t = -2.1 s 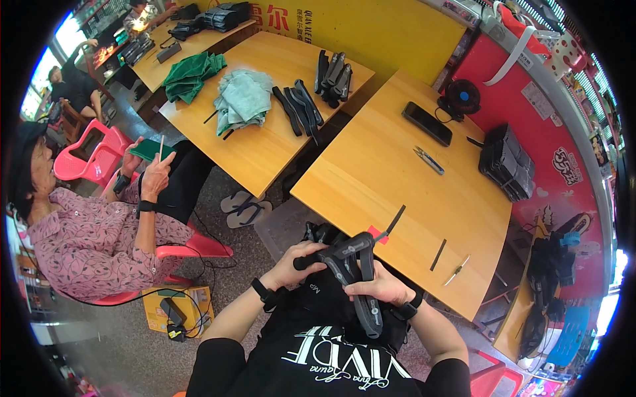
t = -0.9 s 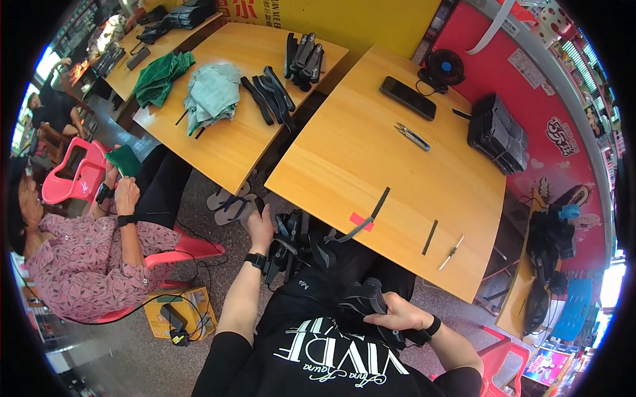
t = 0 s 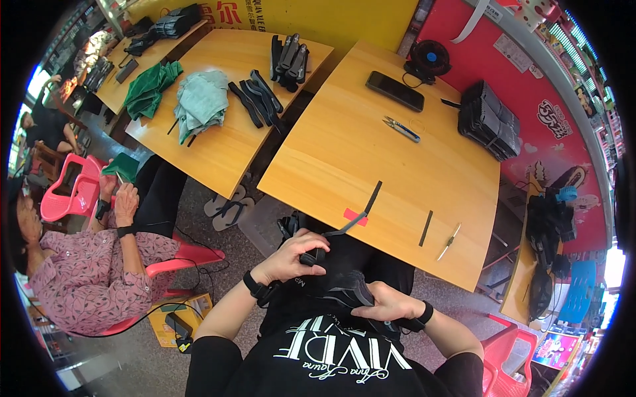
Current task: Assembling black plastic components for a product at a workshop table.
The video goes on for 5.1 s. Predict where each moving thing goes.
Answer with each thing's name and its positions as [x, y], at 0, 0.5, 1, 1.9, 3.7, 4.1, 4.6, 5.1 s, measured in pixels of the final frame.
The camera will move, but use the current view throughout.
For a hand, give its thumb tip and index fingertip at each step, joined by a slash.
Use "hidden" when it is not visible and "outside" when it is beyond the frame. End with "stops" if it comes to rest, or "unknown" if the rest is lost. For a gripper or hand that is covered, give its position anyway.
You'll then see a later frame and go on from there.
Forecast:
bundle of grey straps with logos: [352, 291] [351, 289] [353, 294] [367, 304] [382, 241] [339, 156] stops
small bunch of dark straps: [312, 257] [308, 249] [303, 233] [295, 232] [253, 238] [249, 249] [247, 249] [255, 254]
left hand: [325, 273]/[325, 250] [324, 259]/[323, 254] [313, 238]/[315, 234] [294, 204]/[295, 206] [261, 222]/[255, 228] [264, 237]/[257, 245] [258, 239]/[253, 244] [277, 256]/[263, 253]
right hand: [352, 313]/[356, 303] [356, 312]/[355, 298] [358, 317]/[356, 302] [371, 326]/[375, 313] [382, 225]/[379, 217] [356, 169]/[368, 153] [290, 263]/[288, 247] [267, 245]/[256, 235]

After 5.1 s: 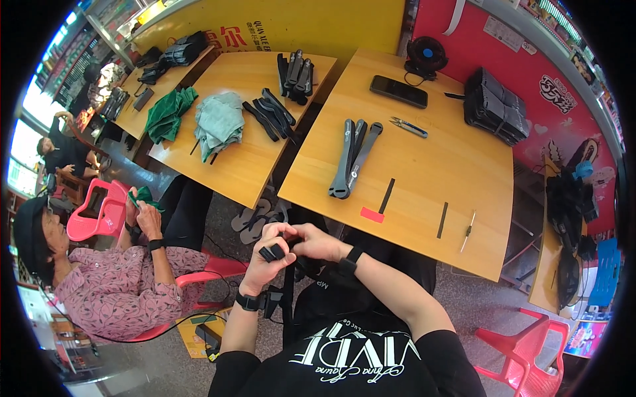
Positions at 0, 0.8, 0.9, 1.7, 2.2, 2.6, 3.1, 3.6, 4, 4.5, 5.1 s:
bundle of grey straps with logos: [351, 159] [351, 159] [351, 159] [351, 159] [351, 159] [351, 159] [351, 159] [354, 152] [331, 166] [344, 188] [340, 196]
small bunch of dark straps: [280, 258] [268, 251] [270, 251] [277, 254] [277, 255] [225, 243] [297, 238] [415, 190] [399, 187] [374, 205] [369, 206]
left hand: [300, 257]/[287, 256] [259, 228]/[258, 236] [266, 229]/[264, 238] [243, 217]/[247, 225] [238, 228]/[244, 238] [202, 230]/[209, 238] [289, 212]/[297, 206] [357, 175]/[336, 155] [339, 197]/[342, 179] [349, 217]/[340, 188] [348, 226]/[335, 197]
right hand: [291, 249]/[281, 241] [296, 234]/[301, 245] [305, 230]/[311, 231] [291, 266]/[288, 269] [296, 259]/[293, 262] [299, 236]/[293, 241] [305, 268]/[296, 258] [403, 210]/[397, 206] [381, 213]/[381, 200] [350, 232]/[351, 213] [352, 231]/[354, 216]

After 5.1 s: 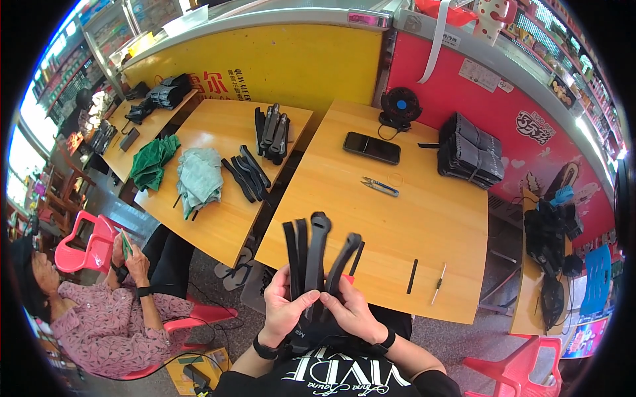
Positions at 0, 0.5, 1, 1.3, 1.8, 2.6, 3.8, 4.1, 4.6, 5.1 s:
bundle of grey straps with logos: [310, 266] [322, 271] [339, 275] [346, 281] [357, 276] [348, 290] [372, 294] [336, 288] [333, 277] [337, 278]
bundle of black straps: [246, 174] [246, 174] [246, 174] [246, 174] [241, 168] [280, 275] [257, 281] [305, 280] [300, 276] [310, 275]
left hand: [318, 292]/[306, 264] [324, 299]/[312, 272] [335, 318]/[329, 275] [250, 198]/[242, 193] [255, 180]/[230, 174] [269, 306]/[297, 266] [252, 307]/[281, 268] [307, 315]/[311, 277] [306, 310]/[317, 274] [324, 305]/[328, 273]
right hand: [323, 294]/[325, 278] [326, 293]/[326, 278] [325, 293]/[330, 275] [336, 296]/[333, 283] [348, 294]/[345, 280] [338, 309]/[329, 281] [358, 313]/[351, 286] [329, 293]/[334, 267] [327, 278]/[336, 249] [330, 277]/[344, 246]

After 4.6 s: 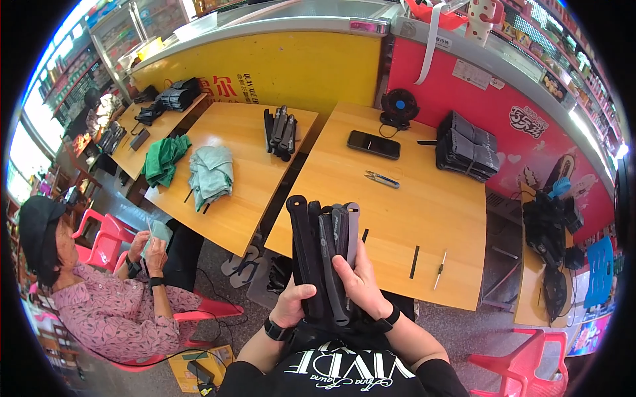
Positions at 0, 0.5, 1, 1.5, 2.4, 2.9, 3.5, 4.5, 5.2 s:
bundle of grey straps with logos: [339, 258] [343, 259] [350, 259] [333, 253] [262, 157] [270, 154] stops
bundle of black straps: [308, 258] [317, 257] [320, 257] [313, 254] [254, 161] [260, 162] stops
single dark strap with logo: hidden hidden hidden [409, 286] [450, 281] [432, 283] [378, 285] [280, 329] [279, 308]
left hand: [313, 289]/[324, 258] [331, 284]/[334, 256] [321, 292]/[341, 261] [326, 274]/[349, 254] [269, 157]/[260, 158] [278, 184]/[272, 174] [366, 283]/[383, 287] [282, 321]/[284, 323] [281, 300]/[282, 303]
right hand: [334, 258]/[342, 233] [337, 257]/[349, 230] [357, 260]/[367, 234] [377, 274]/[393, 270] [447, 271]/[462, 256] [420, 280]/[430, 263] [376, 321]/[365, 312] [441, 271]/[444, 264] [442, 271]/[443, 263]

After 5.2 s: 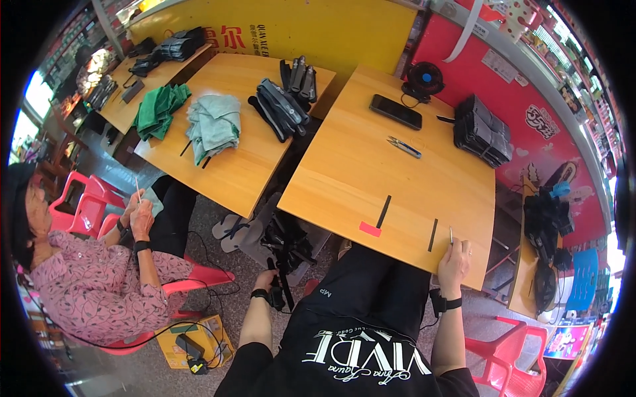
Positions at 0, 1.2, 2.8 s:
single dark strap with logo: [273, 276] [389, 262] [389, 261]
thin metal rod tool: [451, 238] [417, 257] [410, 249]
left hand: [276, 268]/[276, 271] [390, 234]/[402, 239] [387, 231]/[404, 239]
right hand: [452, 248]/[454, 240] [416, 263]/[418, 256] [412, 262]/[414, 250]

